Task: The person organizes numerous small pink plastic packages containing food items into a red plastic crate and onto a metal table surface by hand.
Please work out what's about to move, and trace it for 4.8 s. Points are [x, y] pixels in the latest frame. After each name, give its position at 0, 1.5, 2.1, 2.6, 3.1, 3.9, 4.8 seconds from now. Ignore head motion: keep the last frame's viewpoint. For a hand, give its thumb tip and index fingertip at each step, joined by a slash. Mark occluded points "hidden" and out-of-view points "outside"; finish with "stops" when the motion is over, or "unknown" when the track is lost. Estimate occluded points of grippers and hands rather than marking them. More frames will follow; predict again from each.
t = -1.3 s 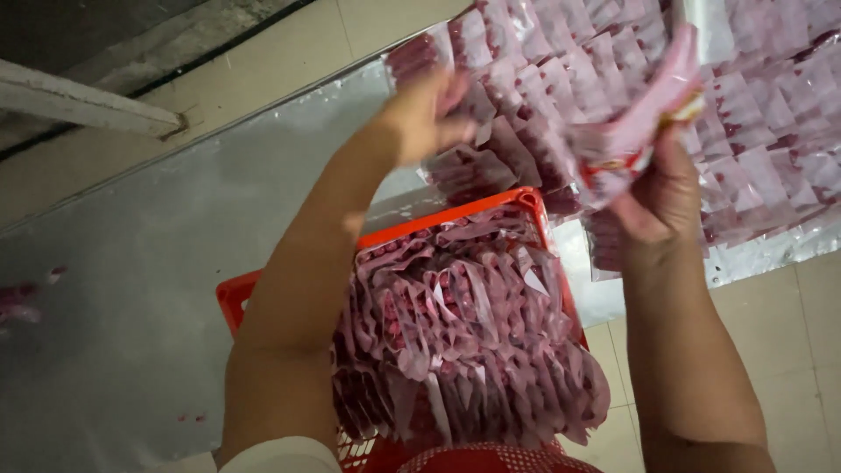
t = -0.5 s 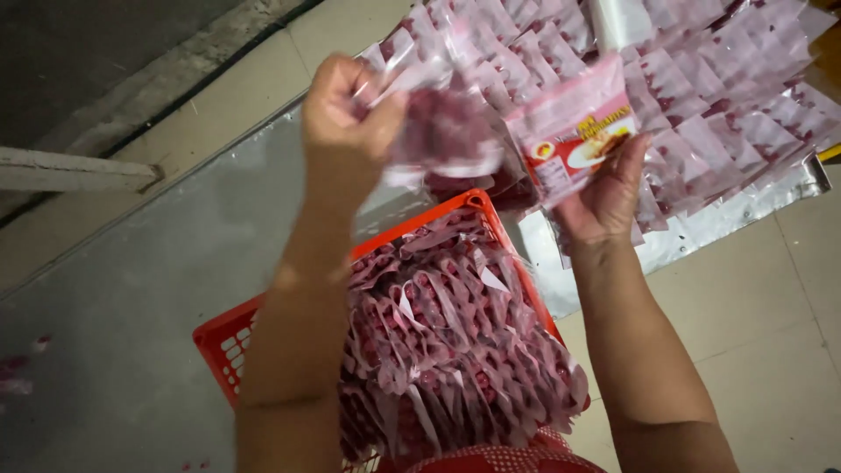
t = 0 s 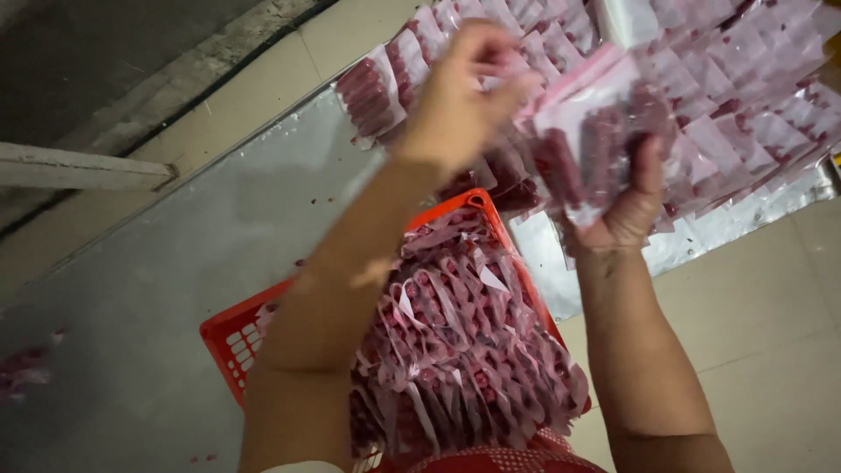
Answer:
stack of pink sausage packets: [602, 138] [634, 151] [667, 185] [658, 170] [652, 168] [673, 169] [369, 320]
pink sausage packet: hidden [428, 149] [416, 152] [440, 89] [588, 128] hidden hidden
left hand: [530, 88]/[519, 65] [591, 131]/[577, 125] [418, 144]/[409, 114] [426, 95]/[416, 100] [560, 142]/[562, 131] [361, 105]/[359, 102] [346, 398]/[275, 279]
right hand: [646, 144]/[614, 93] [689, 172]/[626, 120] [729, 198]/[720, 120] [721, 185]/[685, 123] [602, 141]/[641, 111] [653, 159]/[710, 113] [394, 334]/[375, 259]

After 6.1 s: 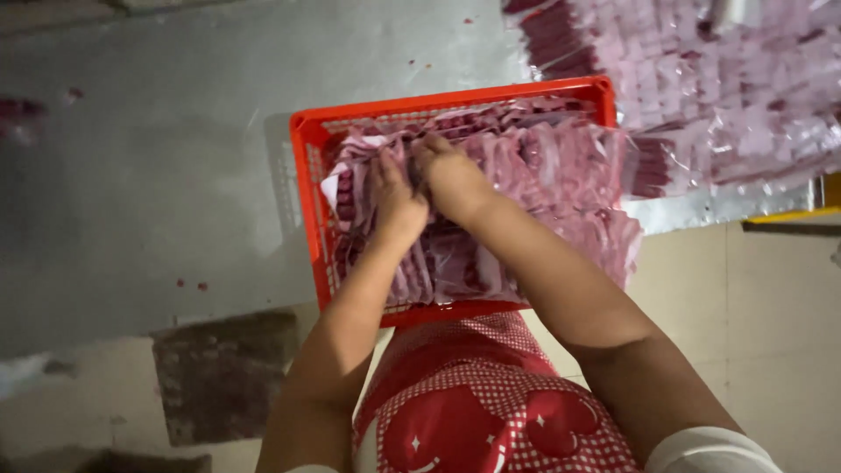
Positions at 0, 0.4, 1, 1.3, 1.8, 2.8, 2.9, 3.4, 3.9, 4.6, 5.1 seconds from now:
stack of pink sausage packets: [374, 177] [409, 168] hidden hidden hidden hidden hidden hidden hidden hidden hidden
stack of pink sausage packets: [664, 162] [664, 162] [664, 162] [667, 170] [683, 164] [709, 160] [703, 161] [709, 164] [715, 173] [691, 161] [797, 163]
left hand: [425, 186]/[382, 149] [433, 170]/[403, 136] [637, 161]/[643, 136] [656, 151]/[647, 137] [673, 143]/[672, 126] [705, 132]/[700, 126] [700, 132]/[696, 127] [702, 142]/[710, 126] [694, 180]/[708, 166] [677, 147]/[656, 143] [821, 157]/[777, 116]
right hand: [421, 177]/[412, 156] [597, 175]/[589, 155] [683, 195]/[685, 193] [678, 184]/[677, 189] [678, 186]/[682, 190] [701, 166]/[724, 171] [696, 166]/[720, 168] [698, 169]/[705, 176] [700, 181]/[705, 190] [715, 198]/[712, 196] [779, 177]/[726, 158]

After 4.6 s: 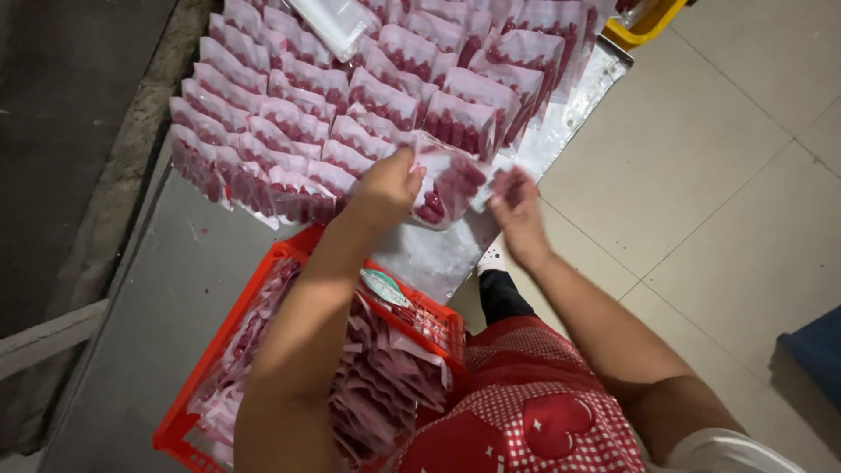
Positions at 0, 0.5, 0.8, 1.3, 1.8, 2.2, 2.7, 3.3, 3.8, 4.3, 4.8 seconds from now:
stack of pink sausage packets: [443, 181] [447, 215] [363, 285] outside [222, 466] [232, 426] hidden hidden hidden hidden hidden
stack of pink sausage packets: [461, 124] [461, 124] [461, 124] [461, 124] [461, 124] [461, 124] [475, 138] [476, 144] [461, 175] [342, 323] [308, 431]
left hand: [427, 171]/[415, 175] [422, 245]/[403, 174] [346, 349]/[294, 264] outside [218, 468]/outside [230, 435]/[227, 419] outside [213, 418]/[224, 399] [344, 339]/[296, 300] [294, 425]/[224, 399] outside
right hand: [494, 192]/[510, 165] [480, 190]/[450, 176] [388, 276]/[394, 211] [269, 399]/[285, 303] [313, 340]/[314, 314] [456, 204]/[467, 179] [503, 149]/[521, 146] [507, 130]/[522, 145] [483, 153]/[492, 156] [316, 334]/[350, 324] [266, 463]/[275, 453]

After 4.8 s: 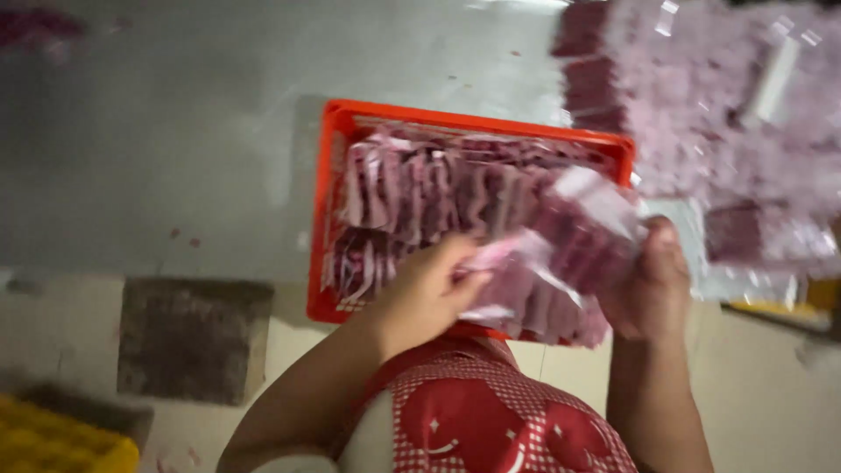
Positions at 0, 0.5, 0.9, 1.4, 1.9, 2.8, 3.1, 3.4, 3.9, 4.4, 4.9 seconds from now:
stack of pink sausage packets: [565, 243] [510, 279] [467, 292] [352, 277] [339, 161] [361, 166] hidden hidden hidden hidden hidden
stack of pink sausage packets: [762, 236] [762, 236] [762, 236] [762, 236] [762, 236] [762, 236] [762, 236] [762, 236] [737, 240] [729, 246] [705, 242]
left hand: [489, 282]/[487, 256] [497, 255]/[480, 254] [452, 300]/[447, 229] [351, 300]/[338, 280] [349, 184]/[320, 169] [365, 172]/[368, 143] [389, 149]/[381, 110] [630, 183]/[630, 154] [751, 242]/[726, 212] [736, 234]/[704, 211] [807, 213]/[749, 210]
right hand: [662, 230]/[642, 231] [556, 249]/[543, 244] [478, 297]/[486, 257] [342, 197]/[333, 181] [368, 175]/[366, 156] [715, 283]/[741, 276] [727, 308]/[729, 305] [763, 288]/[762, 293] outside/[840, 269] outside/[804, 236] [775, 246]/[747, 234]

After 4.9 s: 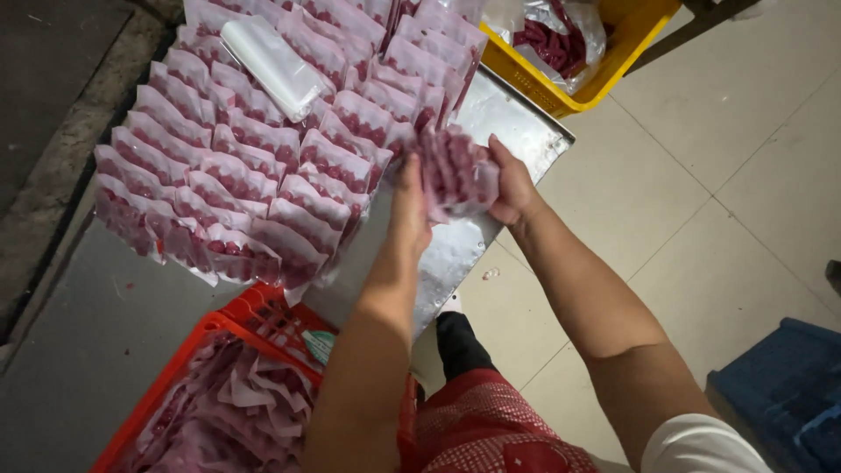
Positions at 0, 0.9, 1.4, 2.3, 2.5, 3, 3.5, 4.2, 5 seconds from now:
stack of pink sausage packets: [455, 171] [438, 250] [221, 373] outside outside hidden hidden hidden hidden
pink sausage packet: hidden hidden hidden hidden hidden [304, 223] [281, 222] [315, 213] [164, 237]
left hand: [419, 145]/[414, 153] [400, 332]/[383, 237] outside outside outside outside outside/[239, 454] [235, 395]/[210, 362] [162, 267]/[135, 262]
right hand: [478, 140]/[457, 144] [458, 258]/[433, 228] [239, 456]/[234, 423] [291, 306]/[262, 279] [369, 226]/[344, 202] [364, 178]/[358, 163] [239, 229]/[275, 206] [319, 207]/[327, 198] [351, 218]/[364, 212]

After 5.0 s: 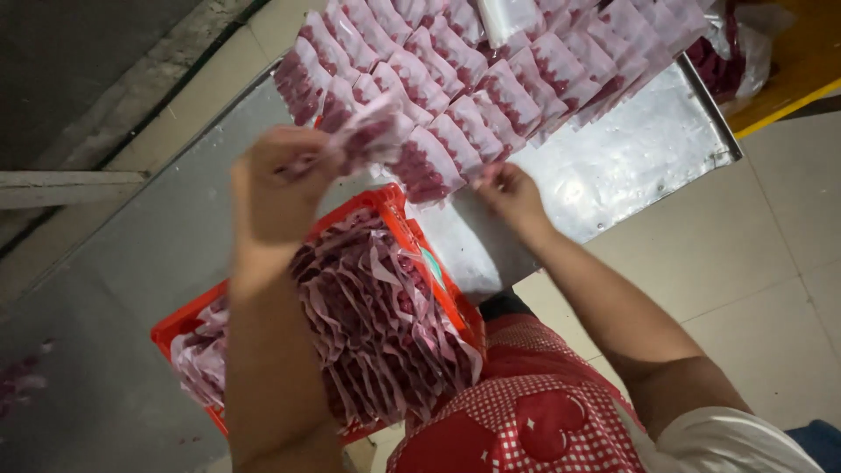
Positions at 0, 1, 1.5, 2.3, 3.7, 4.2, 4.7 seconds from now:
pink sausage packet: [361, 138] [386, 194] [389, 197] [433, 264] hidden hidden hidden
stack of pink sausage packets: [434, 160] [440, 162] [439, 161] [459, 175] [506, 121] [701, 170] [684, 169]
left hand: [354, 161]/[341, 149] [369, 197]/[371, 179] [373, 205]/[371, 185] [414, 273]/[406, 260] [517, 172]/[463, 94] [471, 109]/[468, 89] [455, 116]/[456, 113]
right hand: [474, 177]/[485, 176] [460, 175]/[485, 163] [466, 175]/[487, 165] [490, 166]/[494, 169] [563, 128]/[504, 99] [712, 116]/[668, 111] [696, 118]/[688, 102]

